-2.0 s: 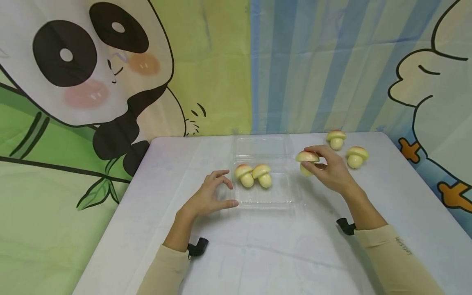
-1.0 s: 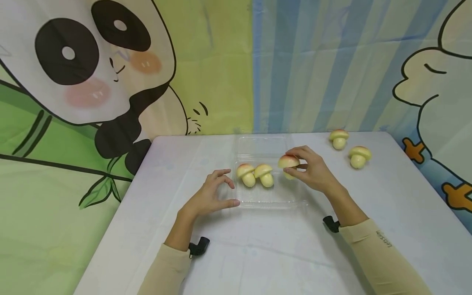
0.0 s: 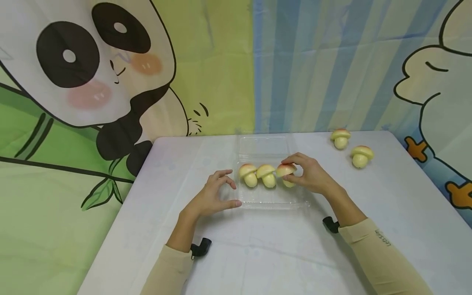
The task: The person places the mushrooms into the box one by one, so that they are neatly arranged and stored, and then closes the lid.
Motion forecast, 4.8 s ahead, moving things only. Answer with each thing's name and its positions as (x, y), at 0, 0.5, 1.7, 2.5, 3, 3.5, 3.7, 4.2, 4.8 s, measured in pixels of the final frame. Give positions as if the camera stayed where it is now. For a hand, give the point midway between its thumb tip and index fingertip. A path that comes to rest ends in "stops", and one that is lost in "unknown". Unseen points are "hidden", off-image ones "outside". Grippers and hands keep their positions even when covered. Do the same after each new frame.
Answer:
right hand: (282, 172) (281, 174) (288, 166) (312, 157) (330, 154) (342, 150) (344, 149) (356, 147) (355, 157)

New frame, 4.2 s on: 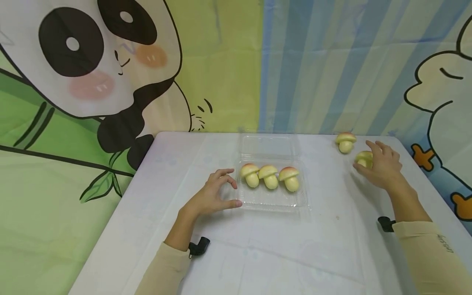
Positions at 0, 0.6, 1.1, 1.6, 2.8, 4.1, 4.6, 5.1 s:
yellow toy mushroom with red-tipped cap: (364, 161) (362, 164) (356, 170) (349, 169) (317, 167) (280, 180) (267, 189) (265, 194)
right hand: (362, 152) (360, 162) (352, 166) (346, 164) (315, 165) (278, 177) (265, 187) (261, 192)

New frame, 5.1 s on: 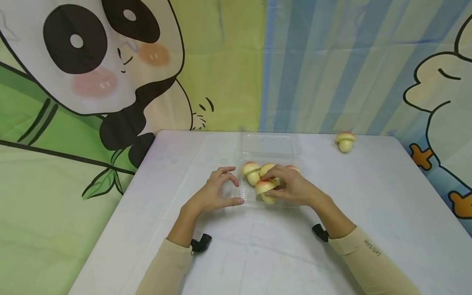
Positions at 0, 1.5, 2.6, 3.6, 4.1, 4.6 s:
right hand: (262, 190) (270, 186) (294, 163) (320, 148) (329, 143) (336, 141)

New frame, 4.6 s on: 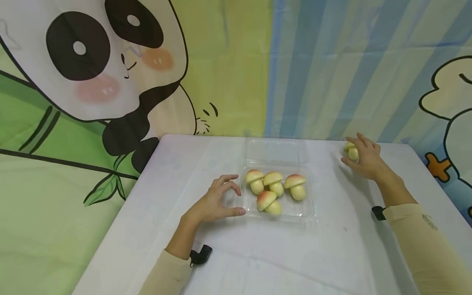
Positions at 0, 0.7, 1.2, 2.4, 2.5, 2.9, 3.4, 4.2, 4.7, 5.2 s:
yellow toy mushroom with red-tipped cap: (353, 152) (355, 155) (352, 162) (347, 165) (346, 165) (342, 167) (335, 168) (324, 172) (318, 177) (312, 183)
right hand: (345, 149) (351, 150) (346, 158) (341, 160) (341, 160) (336, 162) (330, 162) (320, 168) (314, 173) (308, 179)

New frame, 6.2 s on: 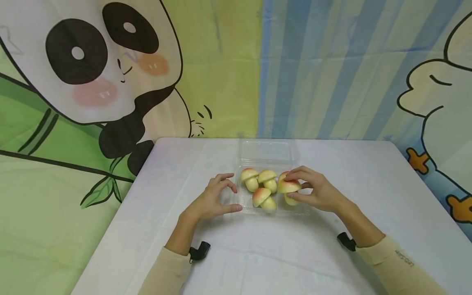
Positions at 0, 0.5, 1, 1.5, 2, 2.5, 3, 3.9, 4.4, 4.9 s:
yellow toy mushroom with red-tipped cap: (289, 191) (286, 196) (281, 199) stops
right hand: (287, 190) (283, 196) (278, 202) (278, 202) (284, 193) (291, 179) (296, 165) (298, 150) (296, 148) (292, 147)

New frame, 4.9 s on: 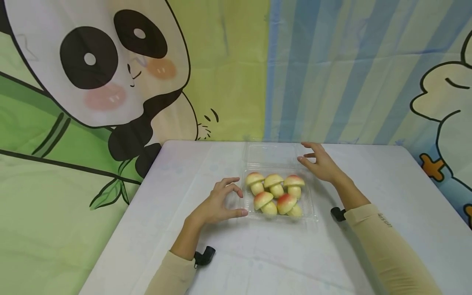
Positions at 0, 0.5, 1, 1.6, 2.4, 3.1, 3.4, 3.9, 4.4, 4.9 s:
clear plastic box with hinged lid: (277, 180) (278, 173) (279, 174) (280, 187) (277, 192) stops
left hand: (242, 207) (241, 207) (242, 207) (242, 206) (235, 196) (235, 198) stops
right hand: (299, 151) (306, 143) (317, 146) (325, 166) (316, 192) (317, 205) (316, 215) stops

